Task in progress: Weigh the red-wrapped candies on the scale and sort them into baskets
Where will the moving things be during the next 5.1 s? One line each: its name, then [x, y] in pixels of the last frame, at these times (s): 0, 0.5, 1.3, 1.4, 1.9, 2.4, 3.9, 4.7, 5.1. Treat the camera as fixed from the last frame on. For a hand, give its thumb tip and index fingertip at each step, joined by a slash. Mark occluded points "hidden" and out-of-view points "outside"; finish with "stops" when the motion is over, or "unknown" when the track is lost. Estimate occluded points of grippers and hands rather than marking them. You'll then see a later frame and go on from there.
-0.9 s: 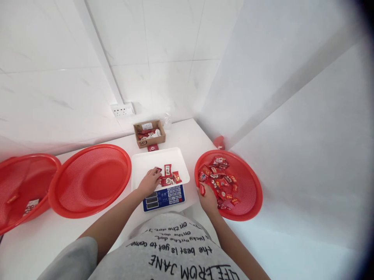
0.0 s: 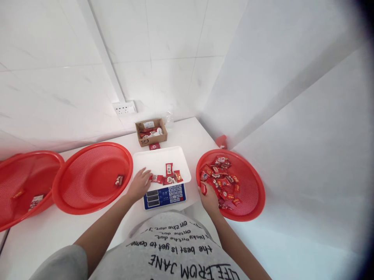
red wrapped candy: [157, 179] [137, 169] [110, 170] stops
red candy with round white logo: [169, 180] [169, 180] [168, 180] [165, 181] [111, 178] [111, 178] [111, 178] hidden hidden
red candy with white label: [169, 169] [169, 169] [169, 169] [169, 169] [169, 169] [167, 169] [117, 177] hidden hidden
red-orange wrapped candy: [178, 176] [178, 176] [178, 176] [178, 176] [178, 176] [178, 176] [167, 173] [118, 180] [120, 178]
plain red wrapped candy: [203, 188] [203, 188] [203, 188] [203, 188] [203, 188] [203, 189] [203, 189] [171, 174] [160, 178]
left hand: [148, 180]/[152, 175] [136, 174]/[138, 166] [167, 181]/[165, 180] [163, 180]/[161, 181] [136, 172]/[135, 168] [168, 173]/[170, 171] [164, 176]/[166, 174] [118, 182]/[117, 183] [120, 178]/[118, 171]
right hand: [199, 187]/[200, 182] [199, 187]/[200, 182] [199, 187]/[200, 181] [199, 187]/[200, 182] [199, 187]/[200, 182] [199, 187]/[200, 182] [199, 188]/[200, 182] [168, 179]/[169, 170] [173, 182]/[170, 175]

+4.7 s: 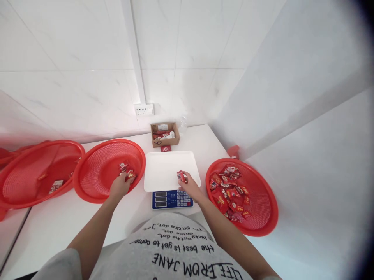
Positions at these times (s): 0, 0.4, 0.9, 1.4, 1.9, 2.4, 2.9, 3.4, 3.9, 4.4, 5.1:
plain red wrapped candy: [182, 177] [171, 179] [173, 175] [169, 175] stops
small red-orange wrapped candy: hidden hidden hidden hidden hidden hidden hidden hidden [227, 180] [181, 171] [178, 169]
left hand: [132, 177]/[130, 178] [134, 173]/[132, 167] [173, 184]/[177, 182] [175, 189]/[176, 183] [177, 189]/[178, 186] [176, 187]/[177, 185] [175, 188]/[176, 186] [173, 189]/[175, 187] [173, 191]/[175, 189] [167, 196]/[170, 184] [175, 195]/[179, 186]
right hand: [180, 181]/[181, 172] [184, 185]/[181, 178] [219, 195]/[218, 189] unknown

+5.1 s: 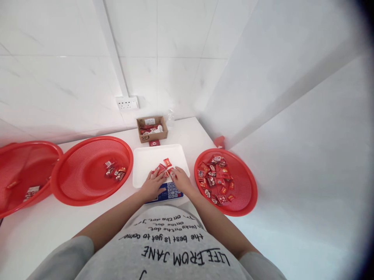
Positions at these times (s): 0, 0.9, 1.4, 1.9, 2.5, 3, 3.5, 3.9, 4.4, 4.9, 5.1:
red and white patterned candy: hidden hidden hidden hidden [197, 175] [184, 178] [182, 173] [181, 171] [175, 172] [172, 167] [172, 163]
dark red and white candy: hidden hidden hidden hidden [178, 180] [166, 183] [163, 180] [157, 182] [155, 183] [155, 184] [158, 186]
left hand: [164, 189]/[168, 179] [158, 191]/[159, 183] [163, 190]/[164, 184] [162, 190]/[163, 184] [182, 186]/[182, 188] [173, 187]/[173, 186] [169, 182]/[169, 185] [162, 180]/[161, 186] [160, 182]/[160, 187] [161, 184]/[160, 189] [164, 187]/[164, 190]

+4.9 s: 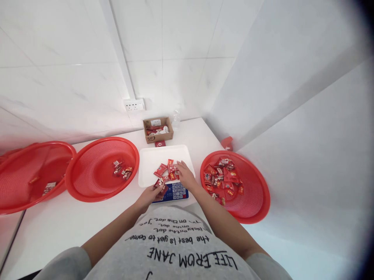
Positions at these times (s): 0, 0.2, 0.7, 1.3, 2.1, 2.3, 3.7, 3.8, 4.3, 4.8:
red plastic basket: [102, 169] [102, 169] [102, 169] [102, 169] [102, 169] [102, 169] [67, 217] [64, 221] [96, 199] [99, 190]
dark red and white candy: [160, 184] [162, 186] [179, 191] [214, 188] [213, 187] [212, 187] stops
left hand: [165, 184]/[165, 189] [169, 188]/[169, 191] [184, 199]/[185, 202] [179, 182]/[181, 169] [173, 178]/[175, 167] [173, 177]/[174, 165] unknown
right hand: [179, 172]/[172, 165] [176, 176]/[173, 169] [176, 195]/[171, 188] [213, 184]/[211, 181] [210, 184]/[209, 182] [210, 185]/[208, 182] [207, 185]/[205, 183] stops

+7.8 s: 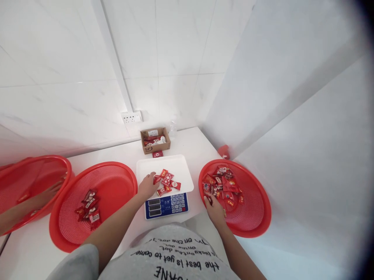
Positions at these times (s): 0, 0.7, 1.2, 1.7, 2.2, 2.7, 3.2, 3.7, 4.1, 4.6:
plain red wrapped candy: [157, 180] [150, 181] [121, 184] [130, 191] stops
red printed candy: [161, 191] [161, 191] [161, 191] [161, 191] [158, 190] [155, 190] [157, 187] [119, 193] [127, 199] [128, 201]
left hand: [159, 182]/[156, 174] [152, 179]/[153, 182] [124, 183]/[124, 180] [127, 182]/[125, 180] [165, 194]/[166, 191] [151, 191]/[152, 189] [156, 190]/[159, 187] [125, 190]/[122, 190] [126, 190]/[124, 191] [171, 183]/[169, 175]

